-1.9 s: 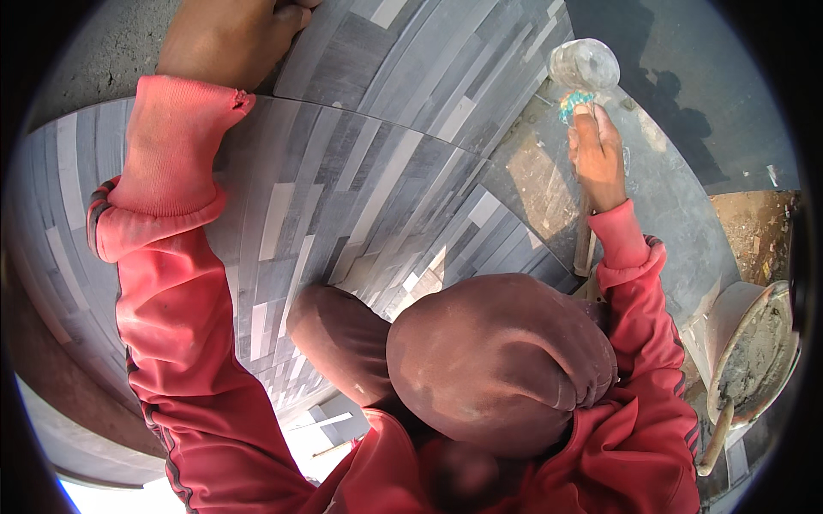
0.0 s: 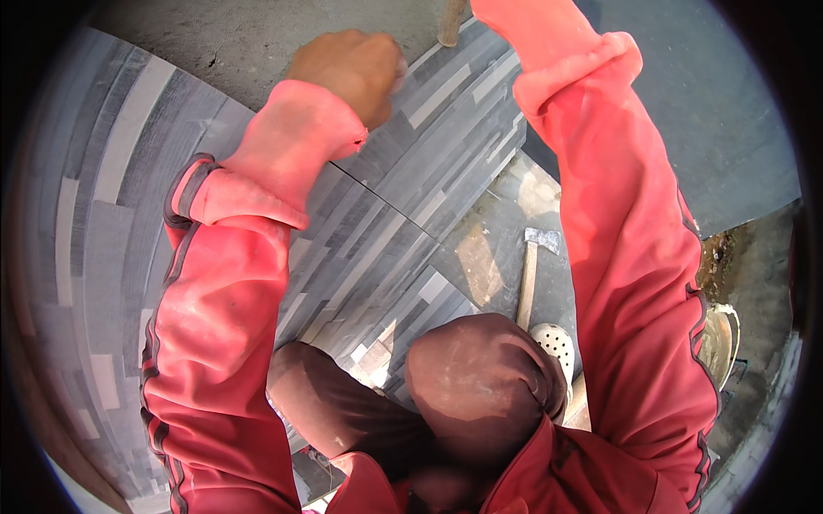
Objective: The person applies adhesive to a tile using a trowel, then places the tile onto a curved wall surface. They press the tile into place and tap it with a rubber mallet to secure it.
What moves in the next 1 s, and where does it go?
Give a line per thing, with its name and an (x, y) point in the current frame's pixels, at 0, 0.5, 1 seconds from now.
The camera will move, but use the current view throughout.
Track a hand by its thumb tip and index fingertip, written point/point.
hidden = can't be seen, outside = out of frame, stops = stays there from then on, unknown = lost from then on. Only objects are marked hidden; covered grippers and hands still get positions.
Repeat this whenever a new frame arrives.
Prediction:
left hand: (360, 82)/(372, 83) (371, 81)/(380, 82) (438, 104)/(441, 104)

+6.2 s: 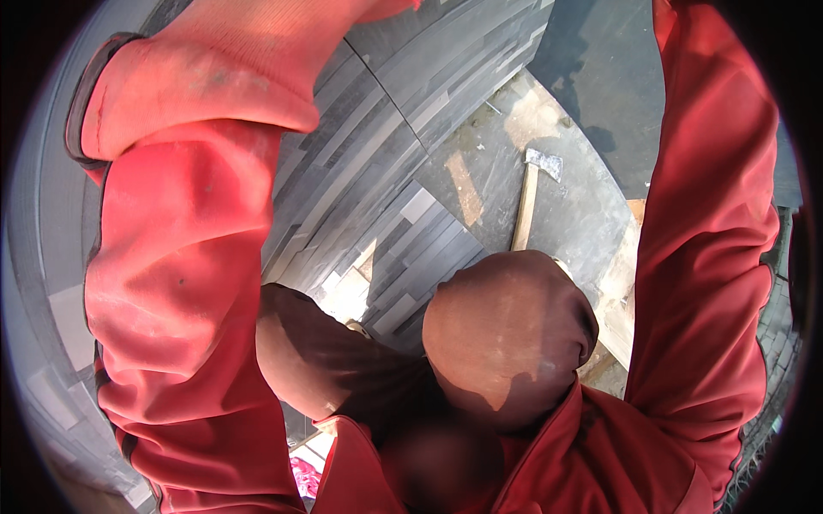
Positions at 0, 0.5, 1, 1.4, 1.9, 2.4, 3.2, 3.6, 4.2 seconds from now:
rubber mallet with wooden handle: hidden hidden hidden (613, 158) (613, 165) (622, 114) (593, 59) (581, 53) (561, 164)

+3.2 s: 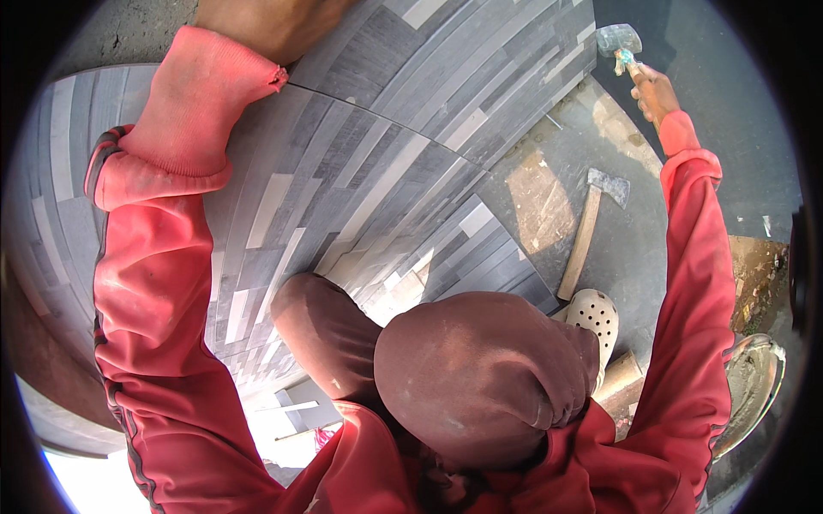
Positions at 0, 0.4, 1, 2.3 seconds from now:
rubber mallet with wooden handle: (626, 60) (606, 55) (579, 192) hidden
left hand: outside outside/(271, 3) (261, 41)/(270, 30) (224, 90)/(220, 82)
right hand: (632, 72)/(626, 69) (614, 65)/(606, 61) (573, 208)/(576, 206) (266, 39)/(236, 13)

